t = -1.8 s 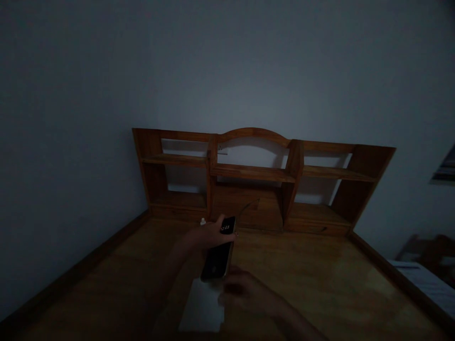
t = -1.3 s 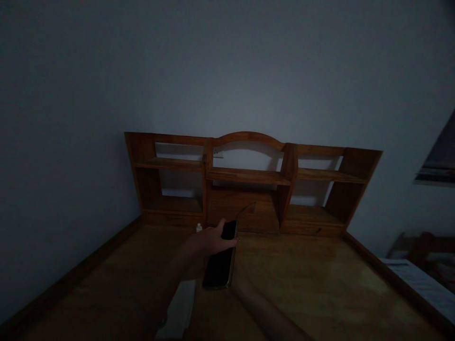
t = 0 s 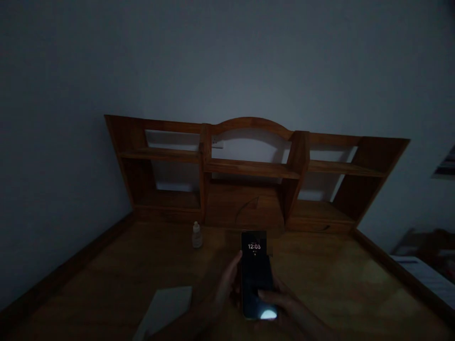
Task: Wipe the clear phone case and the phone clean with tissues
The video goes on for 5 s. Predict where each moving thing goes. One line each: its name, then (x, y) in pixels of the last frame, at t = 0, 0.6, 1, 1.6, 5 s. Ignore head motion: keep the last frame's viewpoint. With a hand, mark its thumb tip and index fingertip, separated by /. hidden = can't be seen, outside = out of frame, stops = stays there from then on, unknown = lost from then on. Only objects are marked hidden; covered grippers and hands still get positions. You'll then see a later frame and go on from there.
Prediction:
black smartphone: (257, 276) (257, 284) (255, 285) (256, 287) (262, 275)
clear phone case: (257, 278) (257, 285) (255, 286) (256, 288) (262, 277)
left hand: (241, 249)/(253, 273) (238, 237)/(244, 250) (236, 239)/(243, 254) (235, 240)/(243, 255) (257, 313)/(265, 261)
right hand: (261, 296)/(247, 270) (260, 274)/(247, 270) (257, 285)/(251, 269) (257, 288)/(250, 271) (267, 234)/(264, 243)

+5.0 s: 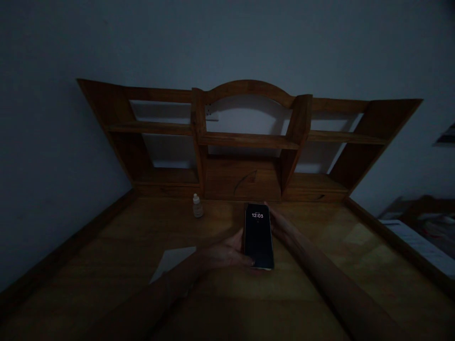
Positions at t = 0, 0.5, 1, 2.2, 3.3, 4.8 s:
black smartphone: (259, 236) (256, 240) (243, 218) (243, 221) (260, 218) (281, 218)
clear phone case: (259, 238) (256, 241) (243, 220) (242, 223) (243, 227) (244, 251)
left hand: (254, 263)/(262, 225) (239, 218)/(255, 232) (228, 209)/(243, 211) (226, 205)/(234, 210) (235, 213)/(239, 215) (238, 231)/(240, 215)
right hand: (264, 203)/(261, 211) (263, 204)/(258, 214) (257, 211)/(253, 229) unknown

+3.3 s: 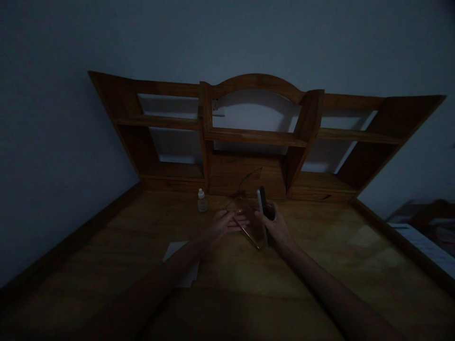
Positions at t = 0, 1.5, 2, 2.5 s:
black smartphone: (264, 215) (285, 216) (280, 242) (277, 240)
clear phone case: (247, 224) (247, 247) stops
left hand: (239, 210)/(243, 212) (242, 227)/(244, 211) (239, 229)/(240, 216) (237, 231)/(239, 219)
right hand: (256, 213)/(261, 203) (274, 207)/(278, 210) (268, 234)/(284, 221) (267, 234)/(280, 218)

